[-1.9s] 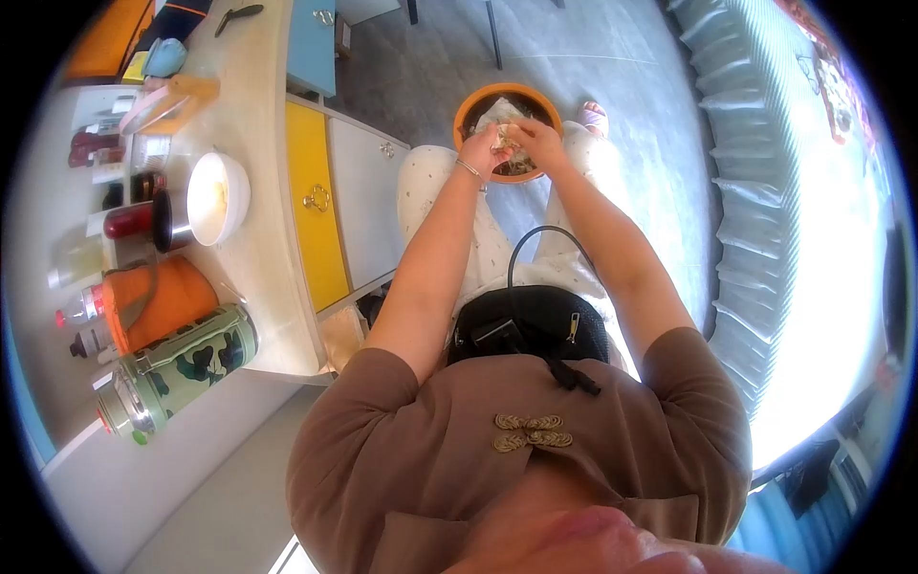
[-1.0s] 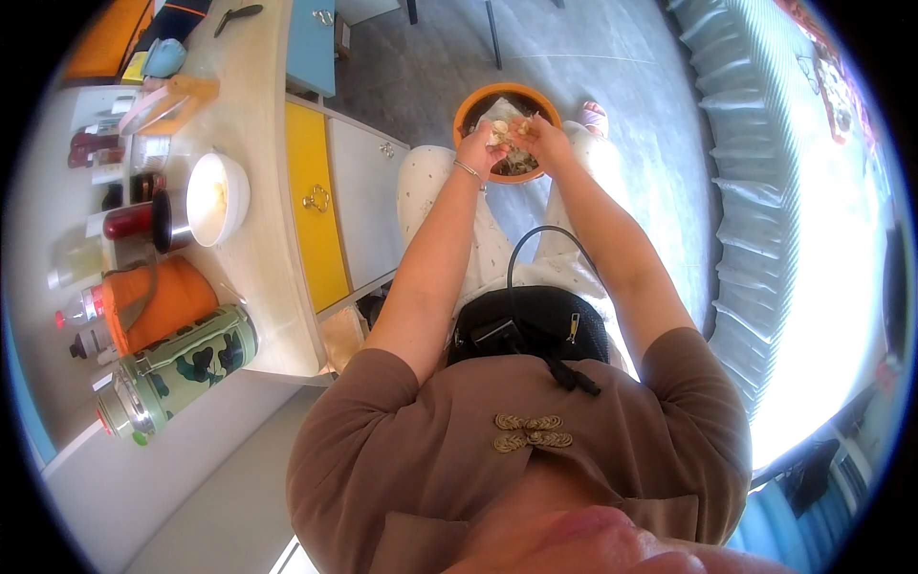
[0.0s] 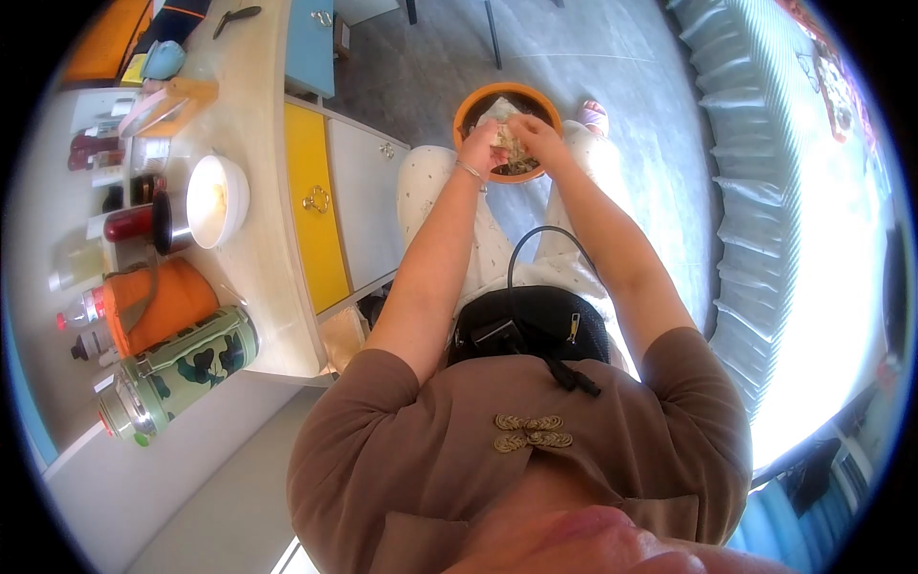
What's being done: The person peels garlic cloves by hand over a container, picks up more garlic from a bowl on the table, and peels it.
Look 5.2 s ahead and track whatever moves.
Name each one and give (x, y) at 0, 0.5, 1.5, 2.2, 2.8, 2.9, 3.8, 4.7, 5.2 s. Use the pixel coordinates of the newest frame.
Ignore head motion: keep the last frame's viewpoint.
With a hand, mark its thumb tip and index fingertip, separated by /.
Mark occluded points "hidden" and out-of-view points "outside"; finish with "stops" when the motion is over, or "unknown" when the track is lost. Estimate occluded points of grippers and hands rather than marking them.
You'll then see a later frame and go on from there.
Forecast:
left hand: (489, 119)/(503, 129) (498, 121)/(505, 131) (504, 130)/(502, 132) (510, 129)/(516, 141) (510, 134)/(511, 138) (512, 133)/(511, 142) (516, 144)/(511, 140) (495, 120)/(516, 141) (498, 127)/(505, 120)
right hand: (513, 121)/(508, 122) (512, 125)/(511, 129) (513, 130)/(512, 130) (518, 124)/(510, 121) (513, 128)/(511, 128) (515, 128)/(514, 130) (514, 127)/(518, 132) (517, 120)/(513, 122) (504, 140)/(503, 135)

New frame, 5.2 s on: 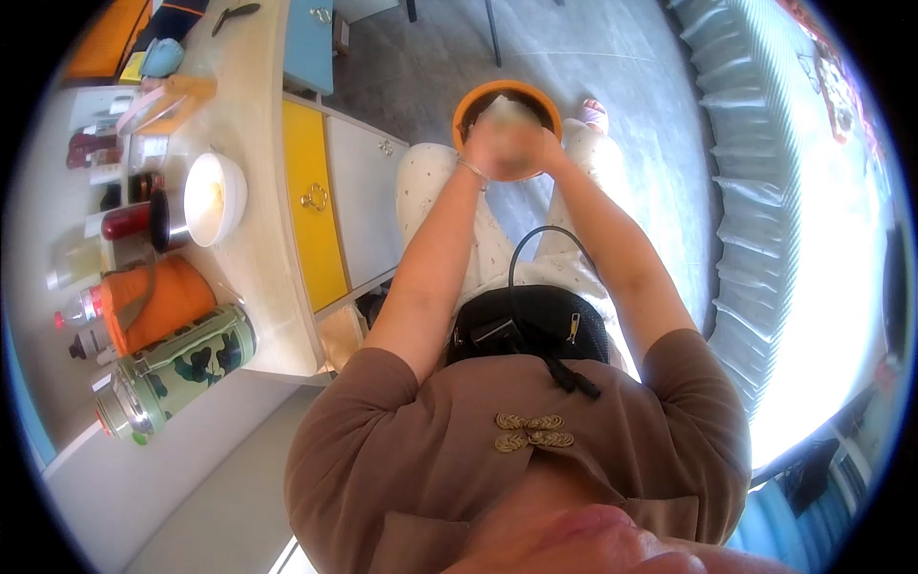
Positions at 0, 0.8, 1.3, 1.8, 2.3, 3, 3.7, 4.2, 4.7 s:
left hand: (499, 126)/(505, 118) (499, 127)/(510, 134) (510, 123)/(515, 133) (511, 133)/(509, 137) (499, 121)/(504, 128) (486, 120)/(502, 120) (493, 124)/(507, 118) (492, 124)/(504, 118) (483, 120)/(492, 112)
right hand: (505, 139)/(504, 134) (518, 126)/(514, 125) (516, 125)/(513, 122) (515, 130)/(510, 128) (518, 123)/(511, 127) (532, 115)/(522, 120) (509, 137)/(515, 130) (509, 137)/(505, 123) (512, 128)/(522, 115)

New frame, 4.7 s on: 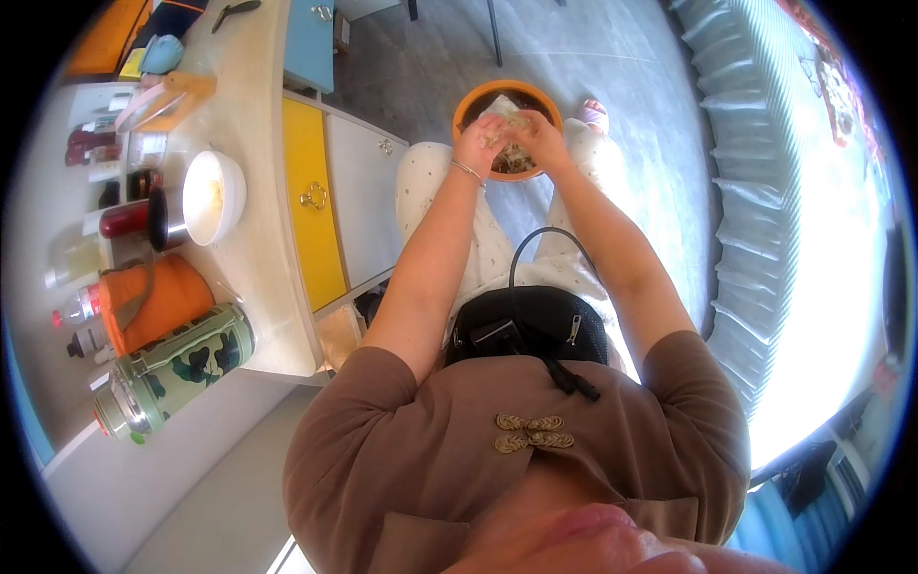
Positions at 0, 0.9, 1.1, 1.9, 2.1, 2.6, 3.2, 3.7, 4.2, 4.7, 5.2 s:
left hand: (484, 120)/(493, 112) (509, 128)/(507, 127) (503, 130)/(502, 131) (480, 116)/(497, 118) (479, 114)/(504, 120) (524, 144)/(513, 120) (522, 134)/(522, 134) (498, 127)/(498, 134) (490, 125)/(497, 138) (500, 132)/(499, 136) (509, 125)/(503, 132)
right hand: (513, 129)/(523, 116) (510, 131)/(514, 124) (510, 132)/(512, 130) (524, 118)/(518, 127) (500, 147)/(493, 134) (521, 122)/(509, 123) (516, 127)/(509, 130) (509, 130)/(505, 126) (514, 128)/(510, 121) (524, 119)/(521, 112) (511, 136)/(509, 125)

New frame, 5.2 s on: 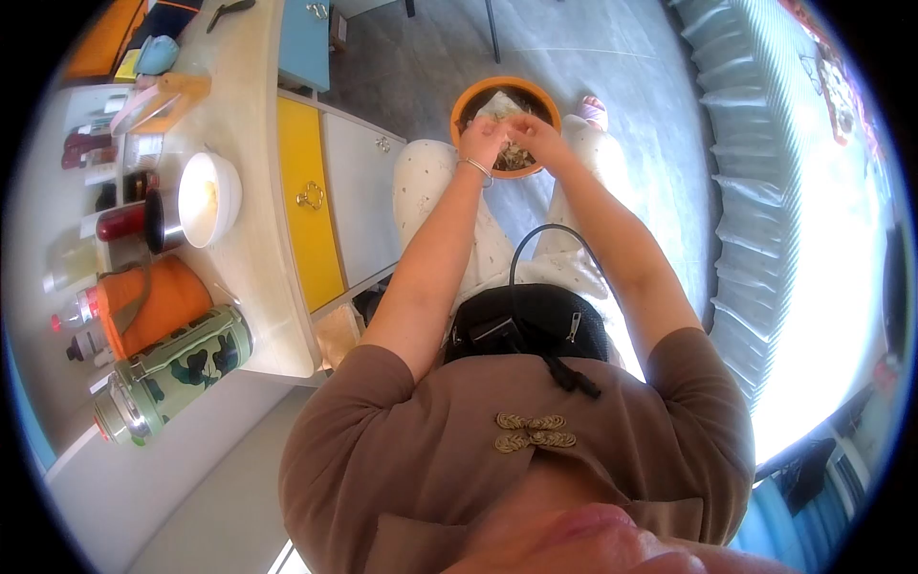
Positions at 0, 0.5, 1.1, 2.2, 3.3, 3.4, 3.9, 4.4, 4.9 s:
left hand: (507, 122)/(501, 130) (495, 126)/(498, 131) (490, 117)/(493, 130) (525, 135)/(521, 138) (505, 115)/(510, 140) (516, 119)/(515, 141) (495, 119)/(496, 134) (499, 119)/(505, 133) (498, 128)/(500, 136)
right hand: (509, 133)/(506, 122) (510, 133)/(508, 124) (521, 117)/(509, 117) stops

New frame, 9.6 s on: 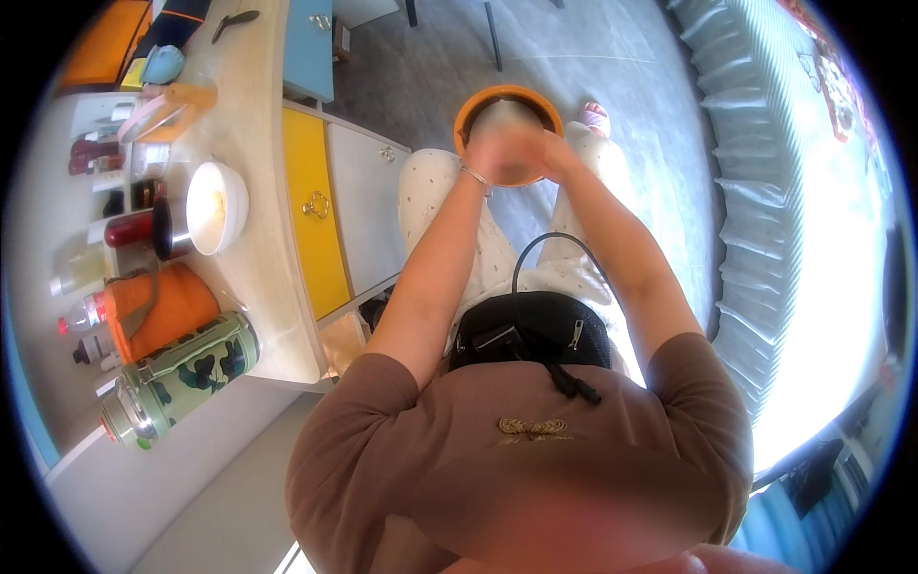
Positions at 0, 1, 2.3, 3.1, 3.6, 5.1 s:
right hand: (525, 125)/(509, 126) (507, 141)/(506, 141) (518, 137)/(512, 141) (520, 129)/(506, 133) (519, 130)/(510, 131) (515, 138)/(506, 132)

